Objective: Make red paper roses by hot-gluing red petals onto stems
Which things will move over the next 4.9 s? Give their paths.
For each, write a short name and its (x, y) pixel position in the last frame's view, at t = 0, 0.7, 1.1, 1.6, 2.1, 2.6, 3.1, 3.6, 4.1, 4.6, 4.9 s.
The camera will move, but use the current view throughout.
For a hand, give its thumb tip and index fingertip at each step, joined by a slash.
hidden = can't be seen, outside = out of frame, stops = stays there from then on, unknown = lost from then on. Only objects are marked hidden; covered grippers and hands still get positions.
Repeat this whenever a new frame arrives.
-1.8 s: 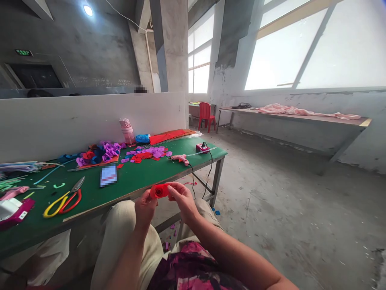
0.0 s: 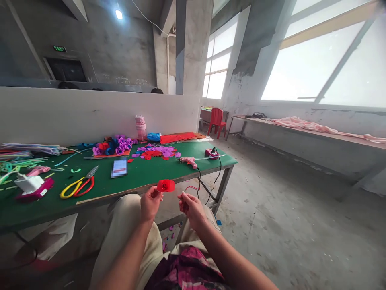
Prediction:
red paper rose: (166, 186) (165, 183) (167, 184) (158, 182) (153, 186) (157, 187) (160, 187) (162, 186) (164, 186) (160, 184) (165, 187)
left hand: (163, 191)/(163, 191) (166, 193)/(165, 193) (168, 194)/(167, 195) (161, 194)/(161, 196) (159, 197)/(161, 197) (161, 197)/(163, 198) (163, 199)/(164, 202) (165, 198)/(165, 202) (165, 197)/(166, 201) (165, 191)/(167, 191) (164, 192)/(164, 192)
right hand: (183, 191)/(179, 198) (178, 185)/(177, 177) (174, 184)/(172, 186) (171, 184)/(169, 183) (160, 193)/(158, 192) (165, 193)/(163, 194) (167, 194)/(165, 194) (165, 195)/(158, 195) (166, 195)/(155, 194) (181, 190)/(177, 188) (178, 185)/(177, 190)

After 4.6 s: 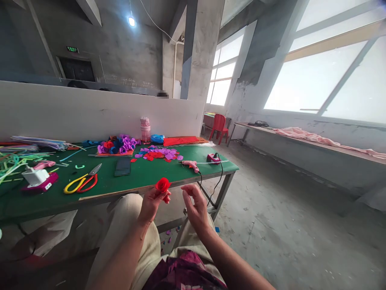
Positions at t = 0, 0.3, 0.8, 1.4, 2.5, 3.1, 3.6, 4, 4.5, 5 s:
red paper rose: (163, 185) (168, 188) (169, 187) (169, 186) (170, 186) (171, 187) (171, 187) (171, 187) (170, 186) (169, 185)
right hand: (184, 192)/(181, 190) (181, 188)/(180, 192) (176, 192)/(178, 193) (178, 191)/(178, 193) (180, 189)/(182, 184) (183, 191)/(175, 180) (181, 185)/(177, 181) (181, 182)/(180, 185) stops

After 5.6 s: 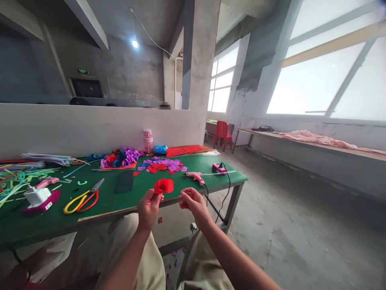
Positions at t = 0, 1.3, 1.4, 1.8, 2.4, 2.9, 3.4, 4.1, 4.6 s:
red paper rose: (163, 186) (160, 157) (160, 157) (163, 160) (168, 164) (151, 154) (147, 151) stops
left hand: (161, 193)/(162, 194) (163, 161)/(162, 162) (163, 161)/(163, 162) (165, 164)/(165, 165) (169, 167)/(168, 168) (154, 158)/(152, 160) (150, 157)/(149, 159) stops
right hand: (182, 191)/(183, 194) (170, 163)/(171, 166) (170, 162)/(171, 166) (168, 166)/(169, 169) (173, 169)/(172, 165) (172, 159)/(172, 161) (164, 166)/(165, 165) (158, 167)/(156, 165) (168, 161)/(167, 159)

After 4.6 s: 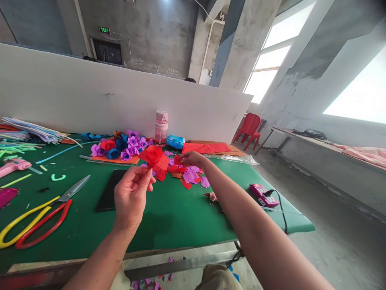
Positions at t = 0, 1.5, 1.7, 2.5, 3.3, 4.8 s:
right hand: (182, 163)/(181, 160) (157, 158)/(158, 157) (170, 154)/(170, 154) (188, 161)/(187, 161) (184, 157)/(185, 158) (182, 171)/(177, 173)

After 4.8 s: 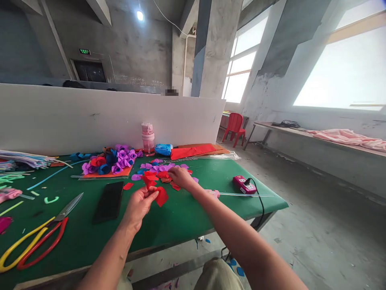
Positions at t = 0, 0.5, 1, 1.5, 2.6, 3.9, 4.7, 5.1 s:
pink hot glue gun: (213, 194) (213, 194) (213, 194) (211, 192) (191, 209) (188, 209) (190, 207) (191, 206)
red paper petal: hidden (168, 207) (172, 211) (174, 213) stops
right hand: (169, 175)/(166, 177) (166, 205)/(172, 205) (228, 201)/(230, 210) (213, 200)/(219, 205) (193, 217)/(196, 226) (192, 216)/(200, 224) (194, 213)/(201, 221) (195, 213)/(201, 221)

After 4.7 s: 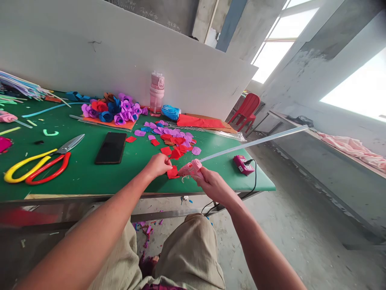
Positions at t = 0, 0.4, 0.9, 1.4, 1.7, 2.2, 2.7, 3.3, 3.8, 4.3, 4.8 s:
red paper rose: (166, 151) (166, 151) (166, 152) (166, 152) (166, 151) (166, 152) (166, 152) (168, 140) (169, 149) (150, 178) (151, 177)
pink hot glue gun: (192, 168) (194, 168) (189, 169) (193, 169) (193, 168) (191, 169) (203, 163) (203, 165) (214, 191) stops
red paper petal: (173, 172) (173, 173) (172, 173) (173, 172) (173, 173) (172, 172) (172, 167) (174, 162) (174, 177) (191, 202) (186, 200)
left hand: (170, 168)/(171, 170) (170, 168)/(171, 170) (171, 168)/(171, 170) (170, 168)/(171, 169) (171, 168)/(171, 170) (171, 168)/(171, 170) (172, 167)/(170, 167) (174, 158)/(169, 157) (172, 173)/(168, 169) (150, 202)/(151, 196) (152, 197)/(151, 192)
right hand: (194, 175)/(200, 182) (196, 174)/(200, 182) (190, 176)/(194, 184) (196, 176)/(199, 183) (196, 174)/(199, 183) (194, 175)/(199, 182) (203, 168)/(202, 174) (201, 163)/(207, 170) (179, 175)/(176, 179) (195, 203)/(185, 204) (191, 202)/(179, 199)

